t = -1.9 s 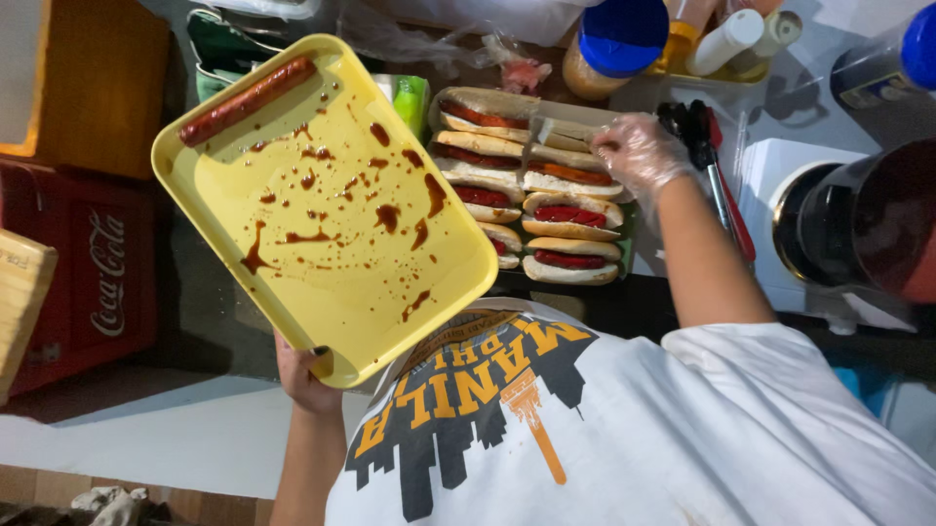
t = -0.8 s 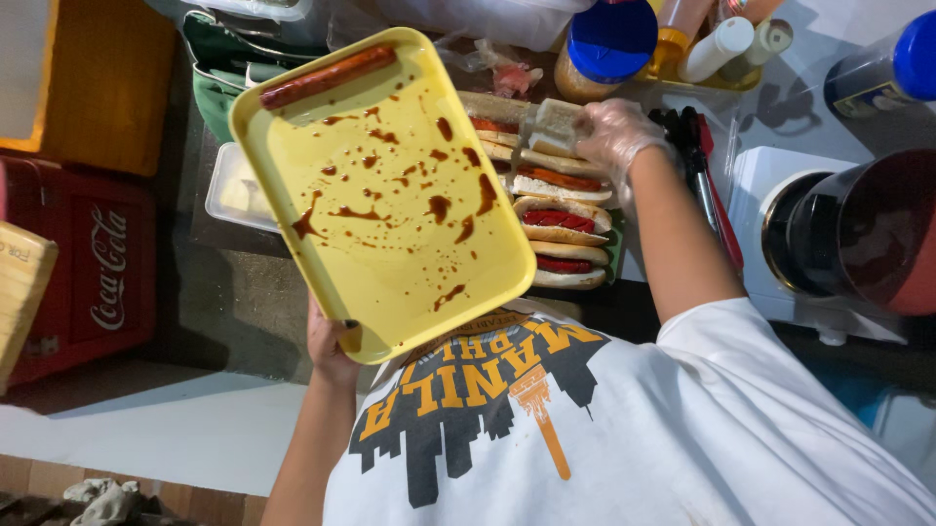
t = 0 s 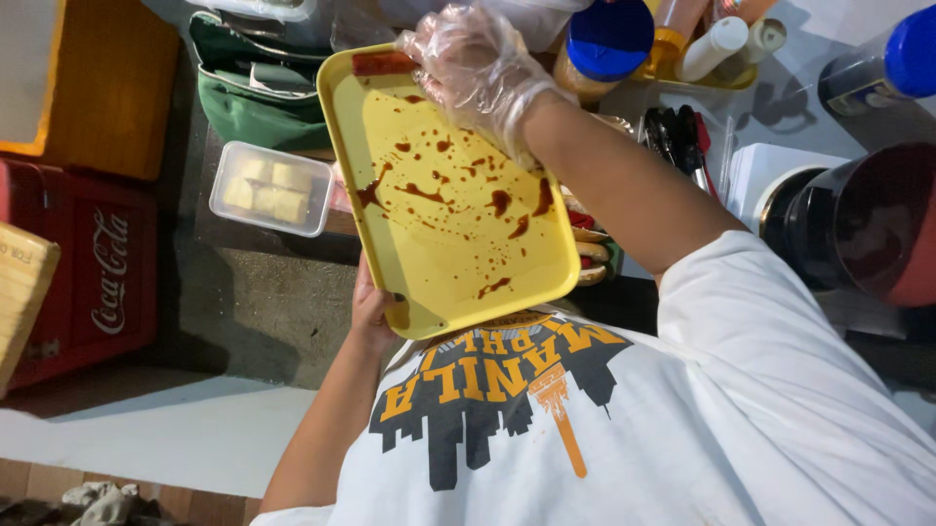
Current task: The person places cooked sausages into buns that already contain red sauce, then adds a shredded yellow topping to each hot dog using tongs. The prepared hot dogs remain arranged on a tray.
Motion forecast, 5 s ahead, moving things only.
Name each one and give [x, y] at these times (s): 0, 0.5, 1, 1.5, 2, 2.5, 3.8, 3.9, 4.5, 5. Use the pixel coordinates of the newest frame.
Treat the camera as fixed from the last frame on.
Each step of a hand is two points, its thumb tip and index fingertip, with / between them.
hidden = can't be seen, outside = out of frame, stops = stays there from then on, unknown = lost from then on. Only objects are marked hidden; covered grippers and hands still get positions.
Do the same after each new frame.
yellow plastic tray: [446, 197] [467, 174] [368, 180] [360, 178] [367, 182] [433, 91] outside outside outside outside
cooked sausage: [392, 63] [491, 66] [575, 126] [569, 130] hidden hidden hidden hidden [602, 113] [602, 113]
hot dog bun: [569, 133] [569, 133] [569, 133] [566, 126] [542, 131] [595, 115] stops
left hand: [397, 286]/[385, 231] [395, 264]/[398, 216] [331, 300]/[324, 251] [328, 301]/[322, 252] [327, 303]/[322, 256] [357, 192]/[364, 135] outside outside [474, 147]/[472, 137] [473, 146]/[468, 141]
right hand: [427, 76]/[414, 42] [512, 84]/[507, 67] [583, 139]/[582, 124] [590, 138]/[594, 137] [560, 124]/[554, 130] [590, 102]/[582, 85] outside outside [468, 127]/[455, 123] [585, 196]/[637, 154]

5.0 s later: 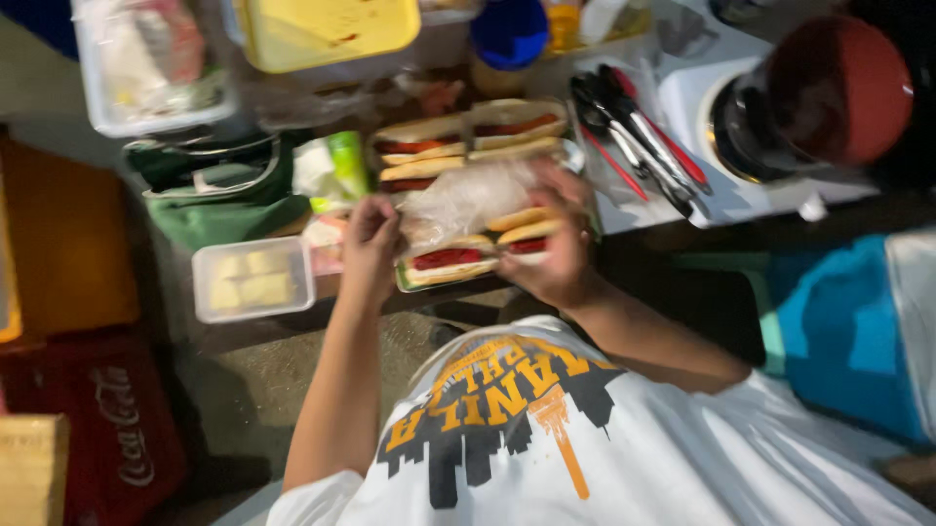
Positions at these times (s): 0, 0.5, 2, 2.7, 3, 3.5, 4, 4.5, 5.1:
clear plastic jar of yellow topping: [502, 66] [502, 66] [477, 279] [413, 332] [374, 344] [316, 345] [328, 318] [424, 338] [443, 329]
blue jar lid: [509, 29] [509, 29] [495, 250] [458, 307] [420, 332] [353, 331] [360, 292] [454, 335] [491, 348]
left hand: [398, 215]/[391, 213] [457, 178]/[449, 141] [464, 349]/[434, 237] [345, 409]/[372, 304] [310, 400]/[365, 337] [225, 416]/[296, 337] [249, 370]/[312, 305] [387, 346]/[442, 336] [378, 354]/[427, 302]
right hand: [505, 243]/[533, 193] outside [497, 334]/[438, 224] [414, 412]/[357, 323] [353, 469]/[292, 402] [544, 339]/[539, 328] [574, 387]/[565, 399] [466, 318]/[475, 322] [485, 414]/[536, 344]

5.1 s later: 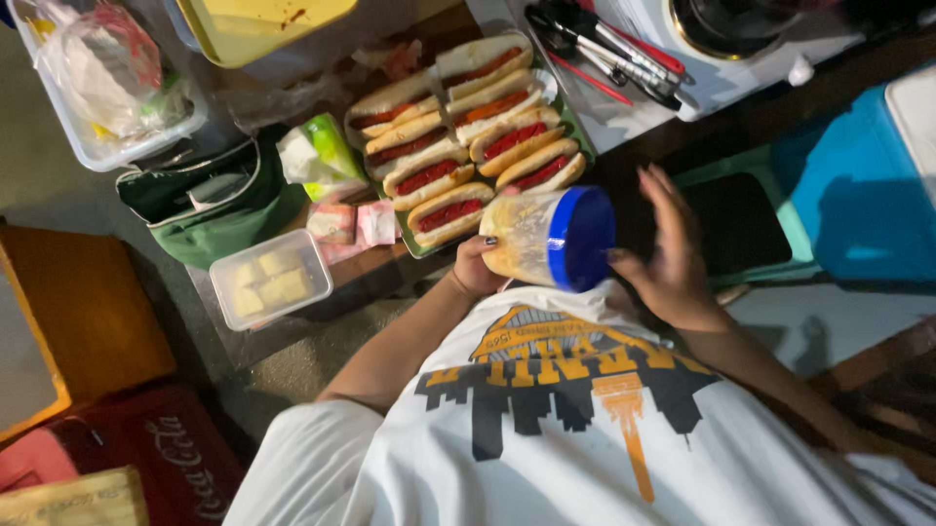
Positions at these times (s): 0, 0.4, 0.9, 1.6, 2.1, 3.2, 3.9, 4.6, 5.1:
clear plastic jar of yellow topping: [526, 237] [497, 286] [512, 319] [504, 308] [430, 272] [470, 206] [484, 209] [385, 302] [381, 252]
blue jar lid: [582, 238] [537, 225] [585, 272] [559, 269] [492, 252] [508, 170] [517, 49] outside outside
metal tongs with black tips: [622, 47] [622, 47] [622, 47] [622, 47] [622, 47] [622, 47] [622, 47] [622, 47] outside
left hand: [488, 241]/[520, 188] [474, 304]/[496, 211] [510, 339]/[541, 243] [520, 345]/[505, 226] [403, 295]/[453, 210] [444, 226]/[460, 156] [433, 251]/[459, 188] [386, 303]/[407, 256] [376, 265]/[408, 213]
right hand: [619, 255]/[654, 177] [548, 309]/[515, 179] [647, 294]/[556, 340] [569, 345]/[476, 268] [517, 333]/[435, 291] [608, 253]/[546, 212] [577, 61]/[495, 14] outside [668, 66]/[679, 12]

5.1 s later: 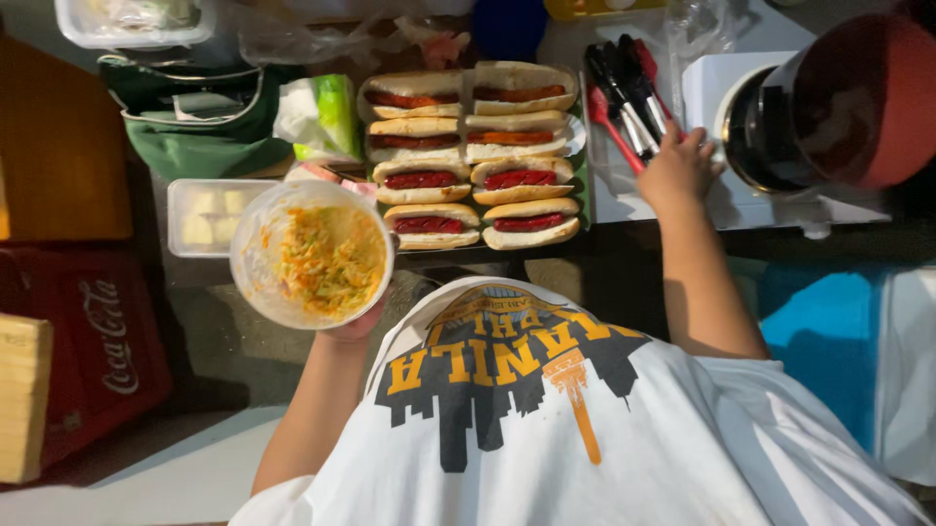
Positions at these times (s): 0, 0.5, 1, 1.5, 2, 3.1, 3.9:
clear plastic jar of yellow topping: [312, 256] [312, 250] [339, 252] [342, 255] [341, 245] [351, 265] [353, 257]
metal tongs with black tips: [654, 114] [666, 109] [440, 194] [155, 351] [150, 380] [87, 385] [241, 316]
left hand: [301, 268]/[354, 225] [282, 278]/[326, 233] [270, 284]/[319, 220] [261, 288]/[311, 216] [264, 277]/[318, 221] [271, 299]/[320, 236] [277, 295]/[309, 208]
right hand: [649, 170]/[675, 126] [692, 133]/[713, 109] [583, 213]/[575, 163] [474, 243]/[433, 212] [505, 255]/[469, 219] [469, 243]/[434, 223] [513, 240]/[491, 196]

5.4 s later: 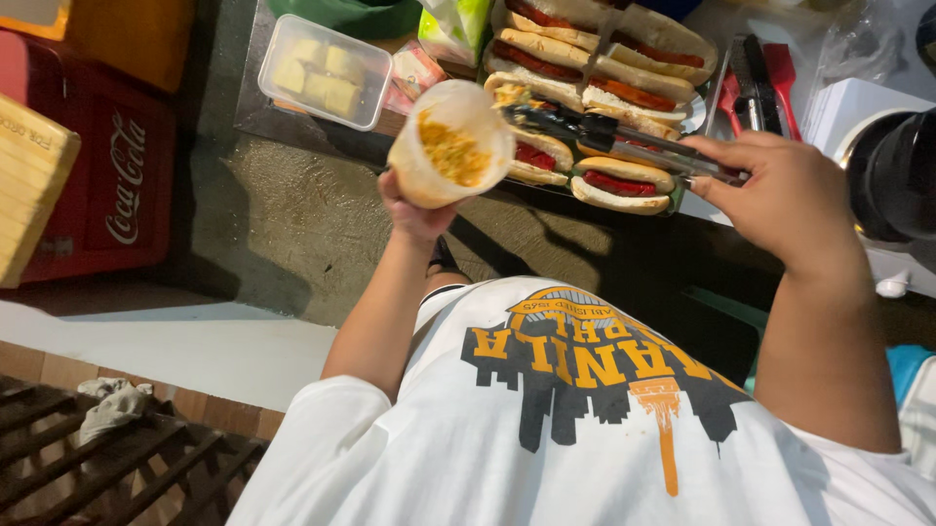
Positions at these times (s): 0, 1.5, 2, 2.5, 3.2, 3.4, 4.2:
clear plastic jar of yellow topping: [450, 145] [426, 160] [425, 159] [426, 163] [425, 164] [426, 163] [436, 161]
metal tongs with black tips: [622, 142] [616, 155] [580, 150] [620, 157] [619, 148] stops
left hand: [387, 171]/[432, 133] [365, 184]/[408, 145] [363, 187]/[405, 147] [361, 189]/[404, 149] [363, 189]/[405, 146] [363, 188]/[404, 145] [372, 183]/[418, 146]
right hand: [694, 185]/[692, 141] [677, 183]/[674, 151] [636, 171]/[629, 143] [682, 183]/[677, 150] [682, 178]/[680, 146] [687, 181]/[681, 155] [690, 185]/[686, 152]

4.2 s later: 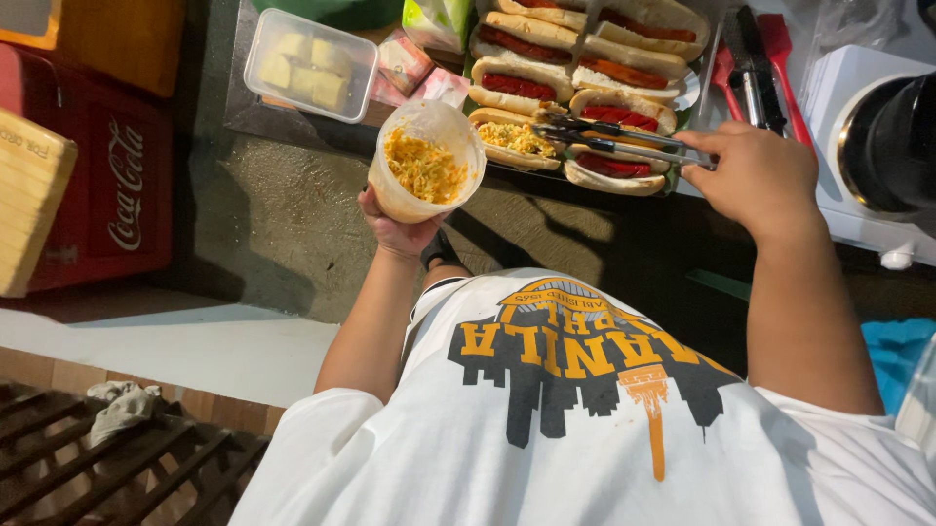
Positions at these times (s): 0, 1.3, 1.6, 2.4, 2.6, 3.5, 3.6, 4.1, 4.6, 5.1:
clear plastic jar of yellow topping: [427, 161] [434, 162] [459, 160] [475, 159] [487, 150] [470, 131] [467, 132] [459, 136] stops
metal tongs with black tips: [617, 140] [634, 126] [569, 166] [573, 186] [598, 174] [675, 174] [679, 172] [681, 170] [714, 172] [741, 181]
left hand: [363, 186]/[408, 146] [370, 185]/[416, 144] [394, 177]/[430, 124] [407, 163]/[451, 110] [417, 158]/[465, 117] [400, 145]/[448, 104] [396, 149]/[443, 106] [391, 152]/[438, 113] stops
right hand: [684, 173]/[679, 140] [711, 170]/[709, 127] [644, 195]/[634, 151] [632, 211]/[628, 177] [677, 208]/[666, 170] [729, 209]/[729, 172] [733, 209]/[734, 170] [745, 198]/[741, 169] [781, 207]/[786, 180] [805, 212]/[810, 190]

